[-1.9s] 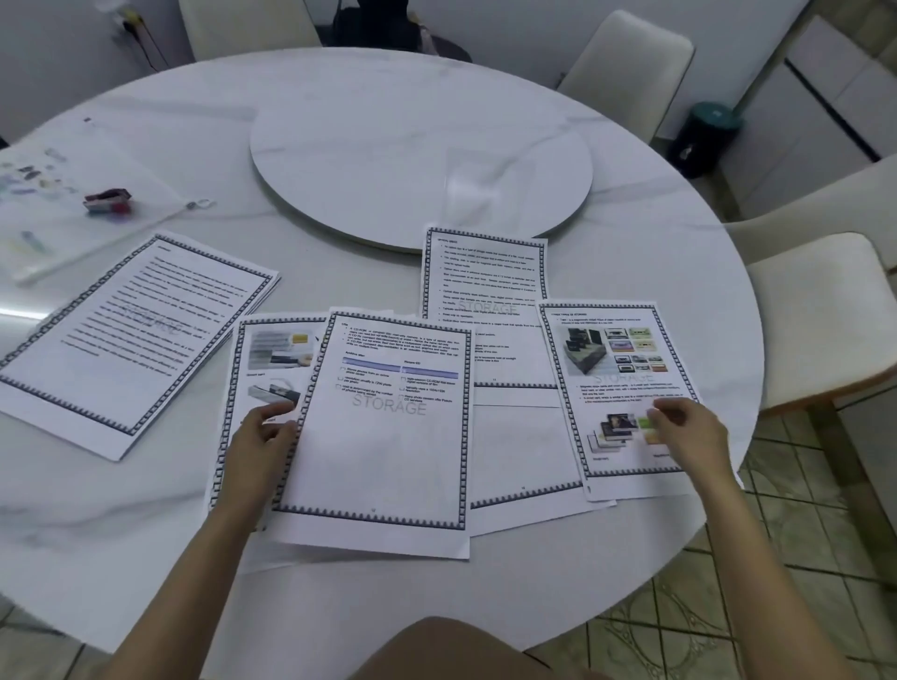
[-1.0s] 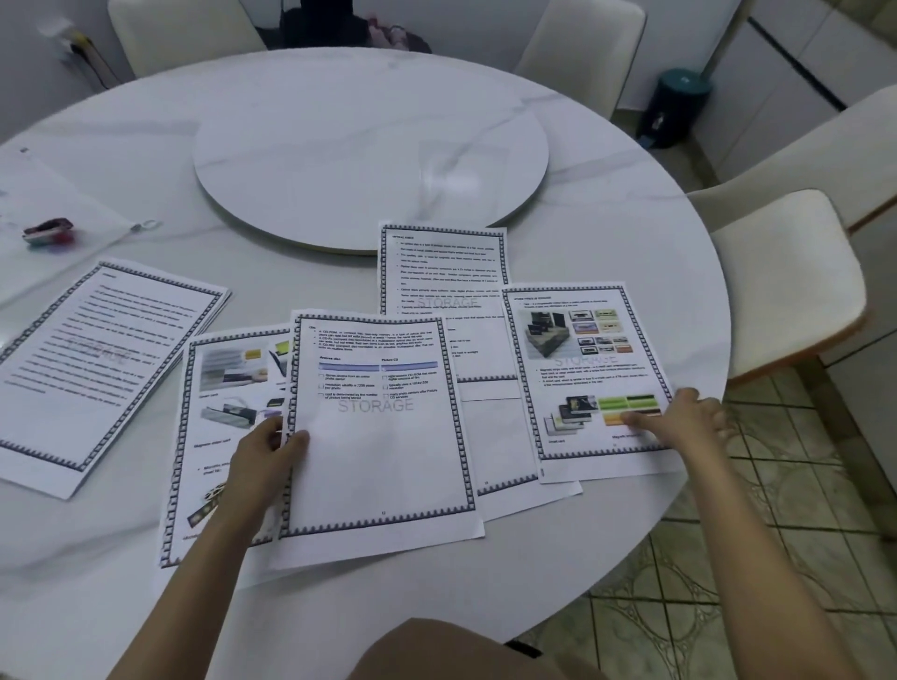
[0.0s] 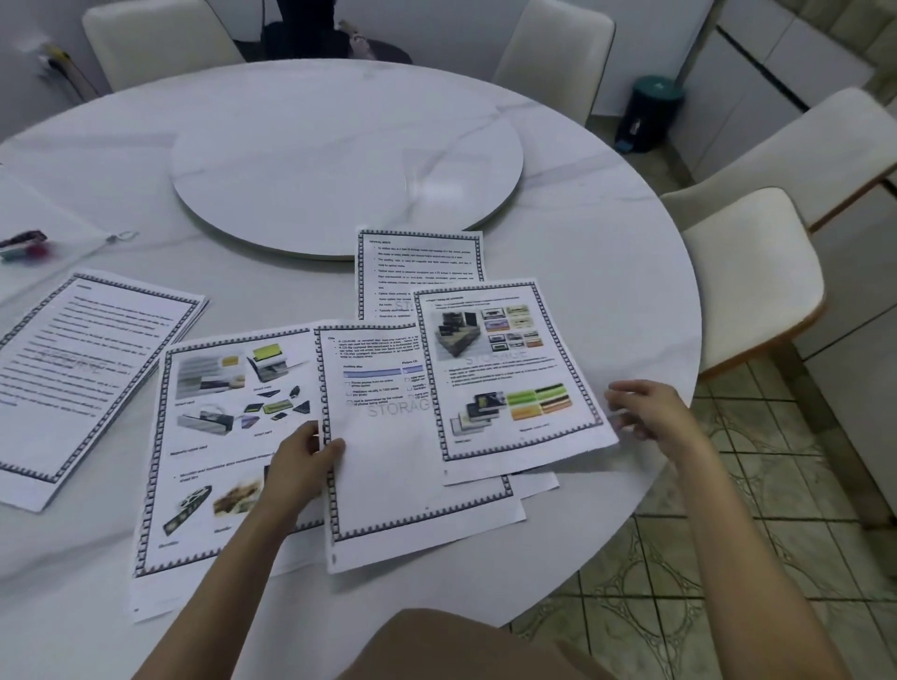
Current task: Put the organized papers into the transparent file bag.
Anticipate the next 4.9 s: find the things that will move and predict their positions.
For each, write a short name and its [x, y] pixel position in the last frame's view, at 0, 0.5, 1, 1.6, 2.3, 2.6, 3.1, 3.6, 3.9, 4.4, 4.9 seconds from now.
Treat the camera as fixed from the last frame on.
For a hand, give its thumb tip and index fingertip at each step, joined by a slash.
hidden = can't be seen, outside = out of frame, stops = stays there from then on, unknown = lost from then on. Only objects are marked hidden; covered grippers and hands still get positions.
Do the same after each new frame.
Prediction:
printed sheet with blue table: [406, 446] [411, 452] [425, 455] [428, 495] [428, 495] [428, 495] [428, 495] [439, 437] [440, 436] [436, 418] [359, 382]
printed sheet with cassette pictures: [507, 376] [491, 376] [499, 376] [478, 373] [455, 371] [397, 372] [273, 406] [235, 447] [241, 443] [244, 442] [226, 448]
left hand: [338, 438]/[339, 434] [356, 448]/[358, 436] [368, 447]/[372, 436] [344, 431]/[340, 413] [331, 448]/[339, 436] [300, 422]/[304, 408] [189, 435]/[193, 419] [155, 475]/[154, 463] [160, 475]/[141, 459] [154, 468]/[131, 441] [140, 465]/[129, 442]
right hand: [606, 395]/[609, 389] [526, 409]/[585, 392] [551, 407]/[575, 391] [562, 403]/[548, 398] [535, 414]/[525, 406] [486, 407]/[480, 398] [378, 433]/[371, 432] [476, 417]/[515, 401] [479, 431]/[528, 412] [498, 398]/[492, 403] [433, 369]/[424, 373]

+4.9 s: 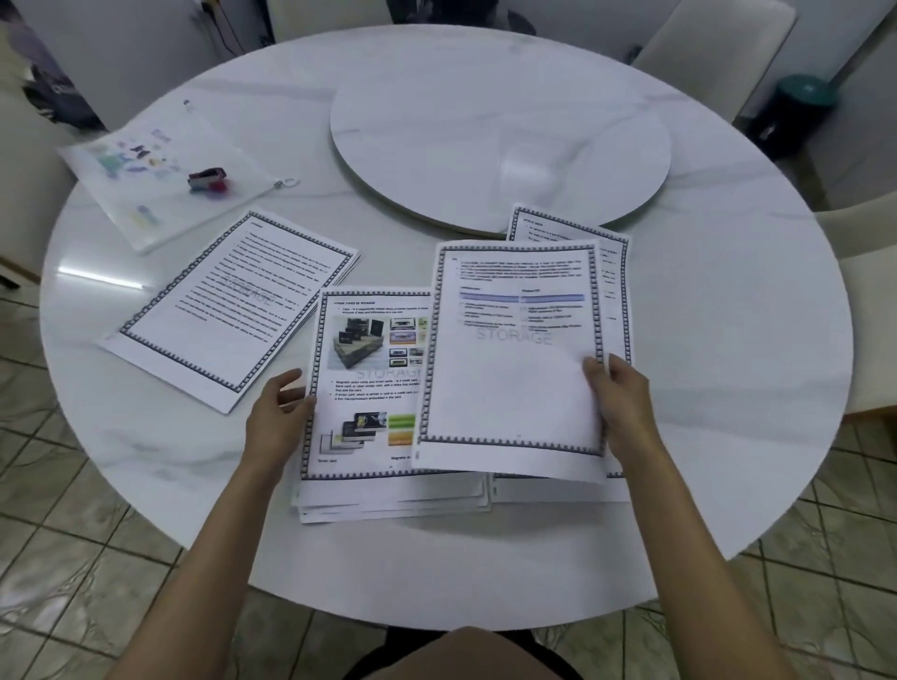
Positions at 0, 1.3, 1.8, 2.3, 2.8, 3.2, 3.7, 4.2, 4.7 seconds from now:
printed sheet with blue table: [514, 358] [398, 410] [399, 404] [402, 400] [405, 402] [411, 401] [416, 402] [424, 400] [427, 404]
printed sheet with bulleted text: [575, 236] [563, 293] [564, 296] [565, 298] [567, 296] [566, 296] [566, 295] [569, 294] [596, 286]
stack of printed sheets: [390, 510] [390, 510] [390, 510] [390, 510] [428, 282] [432, 282] stops
left hand: [311, 393]/[300, 370] [336, 421]/[322, 384] [337, 416]/[318, 378] [330, 387]/[307, 370] [318, 370]/[301, 366] [326, 369]/[312, 364] [333, 374]/[326, 365] [340, 375]/[335, 356] [343, 378]/[339, 361]
right hand: [583, 359]/[575, 361] [559, 378]/[559, 365] [631, 375]/[632, 366] [641, 380]/[643, 376] [643, 381]/[646, 377] [612, 373]/[645, 377] [610, 377]/[646, 379] [635, 368]/[634, 364] [671, 365]/[658, 364]

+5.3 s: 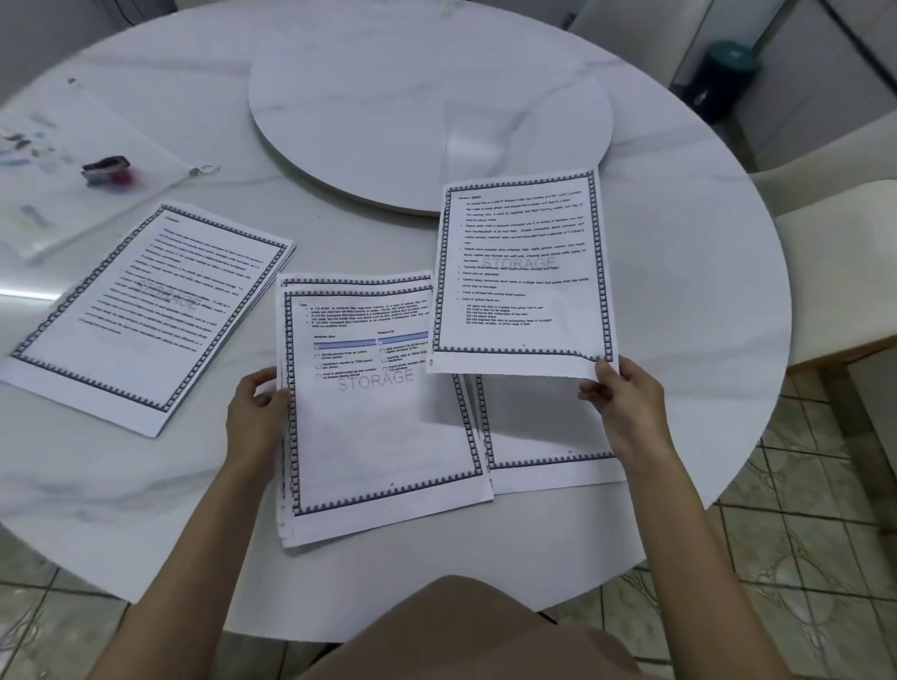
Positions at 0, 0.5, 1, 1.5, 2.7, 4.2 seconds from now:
printed sheet with blue table: [378, 402] [374, 495] hidden hidden hidden hidden
printed sheet with bulleted text: [523, 272] [413, 353] [386, 381] [387, 381] [385, 382] hidden
printed sheet with short list: [544, 414] [544, 414] [544, 414] [547, 374] [545, 293] hidden
stack of printed sheets: [357, 282] [376, 417] [388, 411] [388, 410] [388, 410] [416, 386]
left hand: [284, 388]/[280, 368] [286, 379]/[292, 373] [299, 395]/[290, 376] [297, 397]/[292, 376] [296, 397]/[291, 378] [342, 392]/[341, 367]
right hand: [595, 361]/[588, 360] [507, 414]/[496, 411] [528, 410]/[537, 398] [587, 398]/[645, 385] [631, 313]/[621, 300] [499, 366]/[501, 359]

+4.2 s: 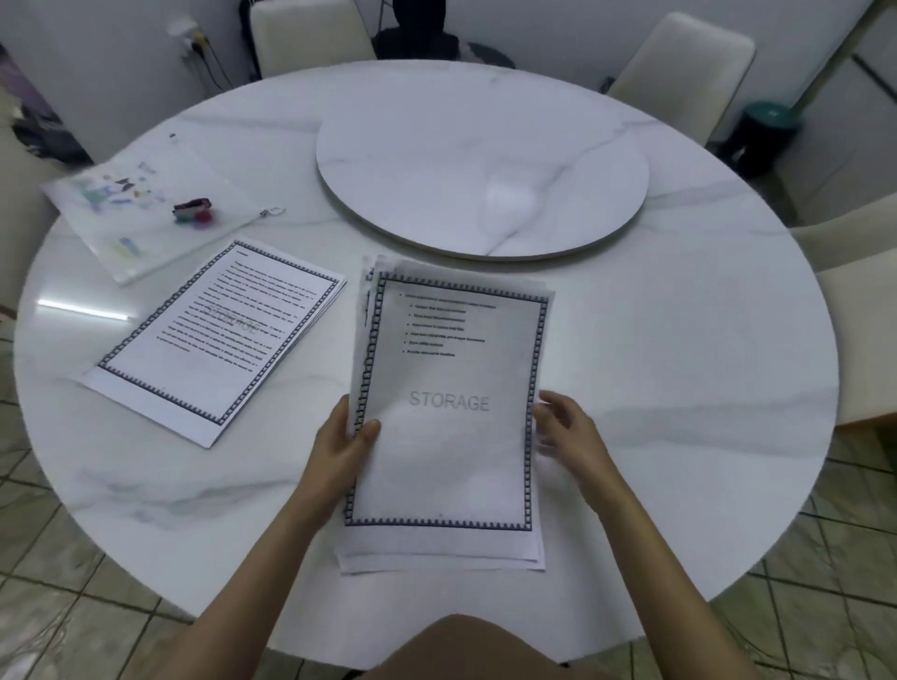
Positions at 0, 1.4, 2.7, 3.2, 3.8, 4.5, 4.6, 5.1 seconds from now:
stack of printed sheets: [448, 418] [502, 358] [468, 460] [464, 457] [430, 433] stops
left hand: [383, 416]/[384, 392] [426, 370]/[431, 352] [408, 453]/[404, 446] [402, 455]/[399, 446] [336, 414]/[331, 391] [252, 376]/[269, 358] [234, 361]/[251, 342] [157, 287]/[171, 268]
right hand: [531, 403]/[533, 396] [598, 367]/[574, 374] [546, 424]/[533, 425] [536, 414]/[529, 423] [496, 406]/[497, 398] [402, 378]/[413, 362] [377, 365]/[387, 349] [234, 268]/[247, 257]

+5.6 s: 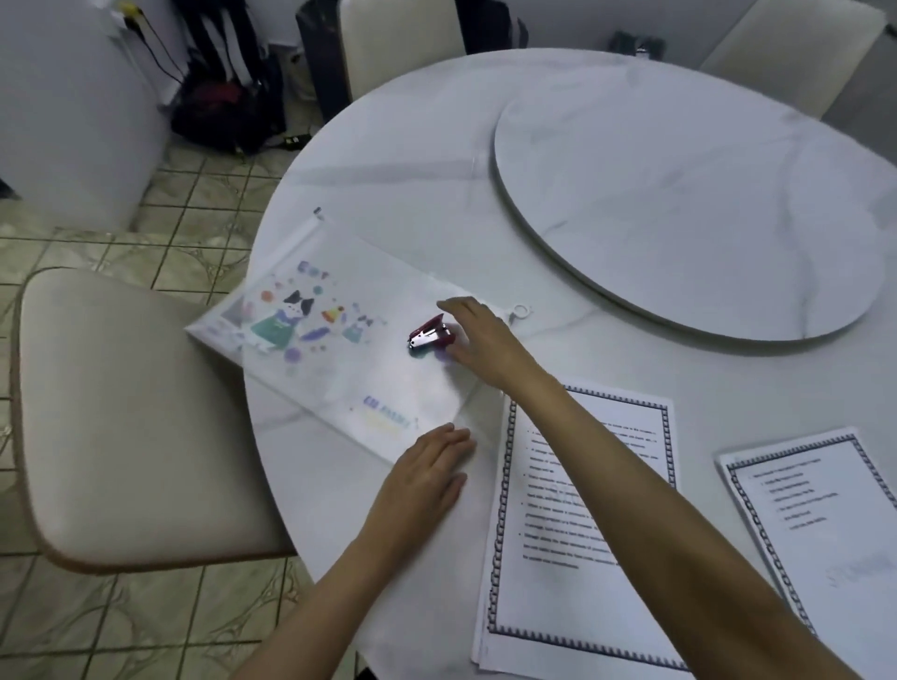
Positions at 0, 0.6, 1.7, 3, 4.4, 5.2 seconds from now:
stack of printed sheets: [834, 561] [834, 561] [834, 561] [888, 603] outside outside
small red stapler: [430, 336] [489, 359] [849, 536] [894, 537] outside outside
left hand: [462, 473]/[471, 444] [464, 469]/[469, 442] [742, 493]/[727, 453] [797, 486]/[813, 491] outside outside
right hand: [448, 347]/[441, 305] [485, 371]/[483, 339] [838, 550]/[839, 520] outside/[875, 520] outside/[880, 486] outside/[891, 485]

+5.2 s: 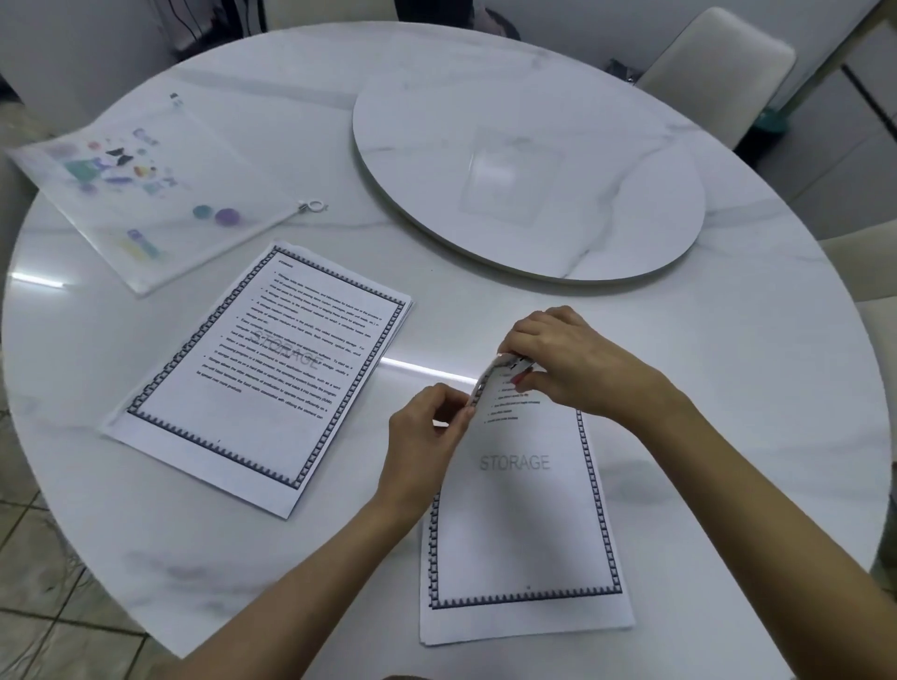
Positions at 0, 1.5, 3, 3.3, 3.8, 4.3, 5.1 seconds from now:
stack of printed sheets: [519, 491] [504, 494] [502, 516] stops
small red stapler: [520, 367] [511, 361] [543, 365] [542, 386] [456, 392] [324, 360] [325, 354]
left hand: [475, 403]/[473, 407] [479, 389]/[481, 393] [475, 397]/[474, 401] [443, 405]/[443, 386] [351, 378]/[362, 357] [239, 255]/[246, 241] [283, 239]/[284, 248]
right hand: [505, 372]/[490, 346] [503, 371]/[492, 346] [516, 390]/[515, 353] [513, 406]/[515, 372] [428, 410]/[436, 379] [294, 370]/[315, 347] [298, 369]/[311, 342]

